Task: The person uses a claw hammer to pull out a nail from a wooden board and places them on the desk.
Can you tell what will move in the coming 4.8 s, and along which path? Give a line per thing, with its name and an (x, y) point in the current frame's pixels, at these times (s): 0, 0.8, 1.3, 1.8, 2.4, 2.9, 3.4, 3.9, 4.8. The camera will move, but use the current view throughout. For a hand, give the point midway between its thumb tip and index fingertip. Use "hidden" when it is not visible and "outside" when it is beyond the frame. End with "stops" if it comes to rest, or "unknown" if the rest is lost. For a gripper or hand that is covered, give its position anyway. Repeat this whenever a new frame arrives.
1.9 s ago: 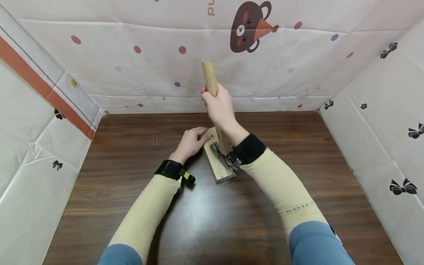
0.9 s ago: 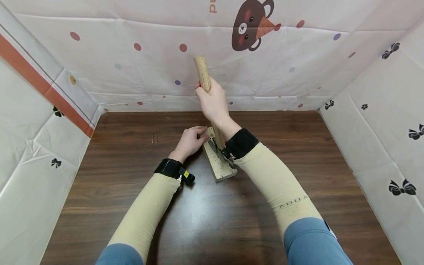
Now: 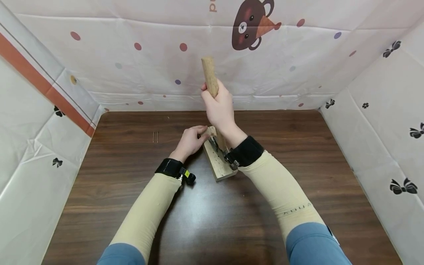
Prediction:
claw hammer with wooden handle: (218, 120) (238, 130) (238, 132) (245, 136) stops
small metal nail: (212, 141) (217, 142) (217, 143) (219, 143) (217, 142) (216, 140) (210, 135) (199, 129) (164, 133)
left hand: (209, 130) (209, 130) (208, 130) (210, 131) (216, 143) (215, 141) (212, 137) (200, 132) (162, 138)
right hand: (204, 87) (231, 109) (233, 112) (242, 117) stops

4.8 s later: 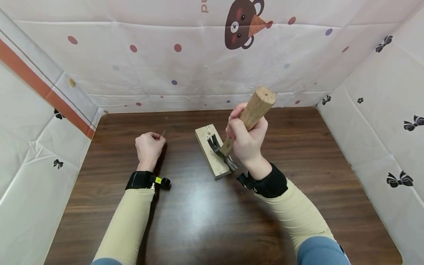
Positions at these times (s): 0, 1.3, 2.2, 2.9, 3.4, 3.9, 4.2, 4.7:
claw hammer with wooden handle: (239, 131) (240, 134) (240, 133) (251, 129) (264, 135) (267, 141) (269, 144) (271, 144)
left hand: (160, 138) (159, 141) (159, 138) (176, 122) (181, 125) stops
right hand: (235, 116) (235, 121) (235, 120) (254, 104) (260, 102) (263, 105) (264, 108) (263, 113)

